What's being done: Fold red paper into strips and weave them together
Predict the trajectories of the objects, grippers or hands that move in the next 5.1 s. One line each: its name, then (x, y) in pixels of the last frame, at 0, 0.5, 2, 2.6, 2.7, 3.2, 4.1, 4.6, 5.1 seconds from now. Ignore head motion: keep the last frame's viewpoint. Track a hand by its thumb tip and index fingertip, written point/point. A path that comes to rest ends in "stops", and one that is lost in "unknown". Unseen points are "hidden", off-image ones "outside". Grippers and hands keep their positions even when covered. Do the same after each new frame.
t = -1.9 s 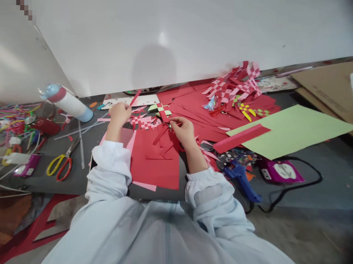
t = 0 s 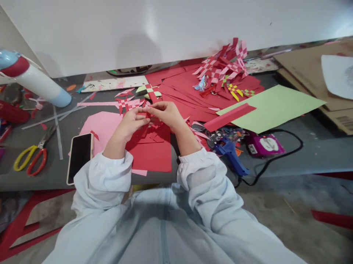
folded red paper strip: (149, 117) (155, 112) (154, 114) (154, 114) (153, 114) (154, 115) (159, 113) (159, 115) (163, 98)
folded red paper strip: (145, 115) (149, 116) (149, 116) (149, 116) (149, 117) (150, 115) (153, 116) (154, 116) (149, 117)
left hand: (151, 121)/(148, 112) (154, 118)/(150, 121) (156, 126)/(152, 126) (156, 126)/(152, 126) (156, 125)/(152, 126) (155, 124)/(152, 125) (156, 127)/(152, 128) (157, 127)/(153, 128) (136, 111)/(138, 111)
right hand: (144, 107)/(147, 113) (153, 104)/(155, 103) (154, 107)/(156, 102) (153, 107)/(156, 102) (152, 108)/(154, 104) (147, 111)/(157, 116) (159, 101)/(161, 105) (160, 100)/(162, 105) (175, 86)/(172, 94)

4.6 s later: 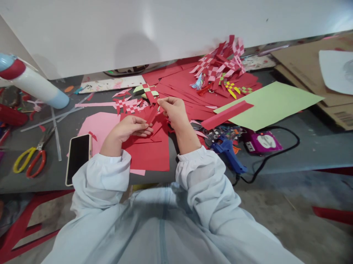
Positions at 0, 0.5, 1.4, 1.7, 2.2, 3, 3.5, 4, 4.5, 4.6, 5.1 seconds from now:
folded red paper strip: (156, 115) (160, 98) (173, 83) (166, 86) (162, 89) (153, 108) (147, 122) (145, 121) (141, 125) stops
folded red paper strip: (151, 116) (147, 117) (148, 112) (142, 113) (136, 115) (133, 116) (135, 113) (141, 113) (133, 122) (133, 122) (139, 123)
left hand: (154, 127)/(151, 128) (134, 111)/(136, 111) (143, 122)/(144, 111) (135, 123)/(139, 112) (130, 119)/(131, 111) (130, 119)/(131, 115) (130, 118)/(132, 117) (134, 117)/(138, 116) (139, 113)/(141, 115) (138, 110)/(141, 111) (145, 118)/(141, 121)
right hand: (157, 100)/(159, 104) (171, 85)/(169, 93) (186, 87)/(185, 92) (181, 88)/(180, 94) (178, 89)/(177, 96) (164, 97)/(168, 102) (154, 111)/(156, 115) (144, 106)/(145, 104) (141, 108)/(144, 112) (139, 110)/(144, 115) (136, 114)/(146, 118)

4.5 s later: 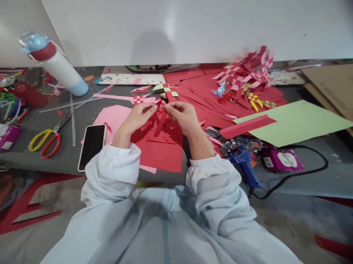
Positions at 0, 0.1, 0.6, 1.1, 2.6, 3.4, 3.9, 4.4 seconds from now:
folded red paper strip: (161, 121) (160, 121) (162, 120) (149, 112) (176, 98) (178, 99) (181, 96) (179, 96)
folded red paper strip: (151, 117) (151, 117) (159, 119) (146, 109) (159, 97) (166, 102) stops
left hand: (158, 109)/(159, 112) (158, 106)/(159, 108) (165, 115)/(160, 118) (144, 93)/(139, 103) (147, 99)/(143, 101) (157, 106)/(153, 109) (149, 105)/(151, 105) (151, 107)/(153, 105)
right hand: (164, 104)/(165, 109) (163, 106)/(164, 112) (159, 109)/(165, 115) (154, 139)/(158, 137) (183, 95)/(186, 98) (182, 95)/(187, 97) (184, 95)/(188, 95) (184, 97)/(185, 96)

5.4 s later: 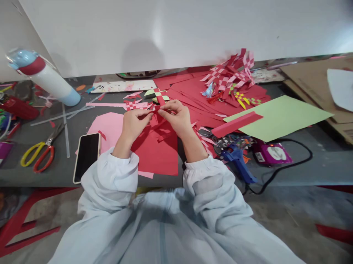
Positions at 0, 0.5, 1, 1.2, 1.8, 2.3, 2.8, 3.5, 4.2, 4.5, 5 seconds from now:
folded red paper strip: (157, 115) (155, 113) (156, 115) (155, 119) (156, 122) (162, 122) (158, 123) (159, 123) (163, 118) stops
folded red paper strip: (158, 108) (159, 98) (162, 100) (164, 100) (173, 107) (174, 107) (173, 107) (173, 108) (183, 105) stops
left hand: (152, 114)/(154, 114) (150, 106)/(147, 111) (152, 106)/(148, 113) (154, 107)/(150, 114) (157, 108)/(148, 119) (159, 111)/(152, 121) (161, 114)/(152, 123) (161, 115)/(152, 122) (166, 127)/(155, 130) (165, 131)/(153, 133) (162, 127)/(158, 126)
right hand: (157, 112)/(160, 110) (155, 109)/(163, 109) (153, 111)/(156, 112) (152, 113)/(152, 117) (160, 106)/(160, 108) (161, 105)/(161, 106) (160, 106)/(161, 106) (156, 109)/(158, 112) (166, 100)/(166, 105) stops

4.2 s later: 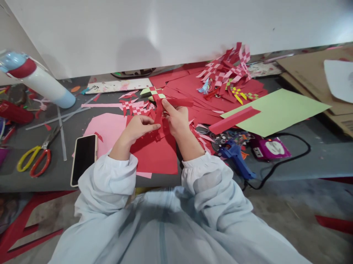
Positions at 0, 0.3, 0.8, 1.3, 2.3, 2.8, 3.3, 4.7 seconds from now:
folded red paper strip: (159, 117) (159, 117) (159, 115) (158, 115) (151, 120) (151, 119) (151, 121) (149, 127)
folded red paper strip: (178, 103) (179, 102) (179, 103) (178, 103) (169, 106) (169, 104) (167, 103) (157, 107)
left hand: (162, 127)/(152, 130) (162, 131)/(149, 133) (159, 127)/(155, 125) (160, 123)/(153, 126) (153, 114)/(149, 116) (158, 116)/(149, 118) (153, 111)/(149, 115) (145, 113)/(143, 115)
right hand: (161, 99)/(162, 104) (162, 98)/(163, 105) (163, 98)/(165, 104) (163, 98)/(165, 106) (154, 106)/(158, 111) (154, 105)/(158, 113) (152, 106)/(157, 115) (166, 94)/(167, 103)

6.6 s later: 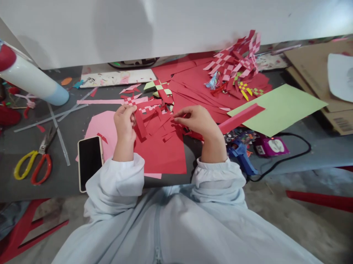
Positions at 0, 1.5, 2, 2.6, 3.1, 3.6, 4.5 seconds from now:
folded red paper strip: (140, 125) (140, 119) (140, 119) (145, 113) (145, 115) (143, 115) (143, 121)
folded red paper strip: (148, 104) (147, 97) (145, 96) (148, 91) (153, 94) (156, 98) (161, 107)
long red paper strip: (172, 133) (176, 126) (182, 122) (174, 123) (175, 123) (180, 112) (201, 99)
left hand: (136, 108)/(131, 116) (134, 102)/(130, 112) (133, 101)/(128, 113) (140, 98)/(136, 105) (143, 102)/(139, 105) (145, 104)/(143, 105) (148, 112)/(148, 110)
right hand: (175, 121)/(174, 120) (186, 119)/(177, 115) (185, 114)/(177, 112) (181, 114)/(175, 111) (179, 111)/(178, 112) (187, 105)/(189, 102) (209, 90)/(212, 88)

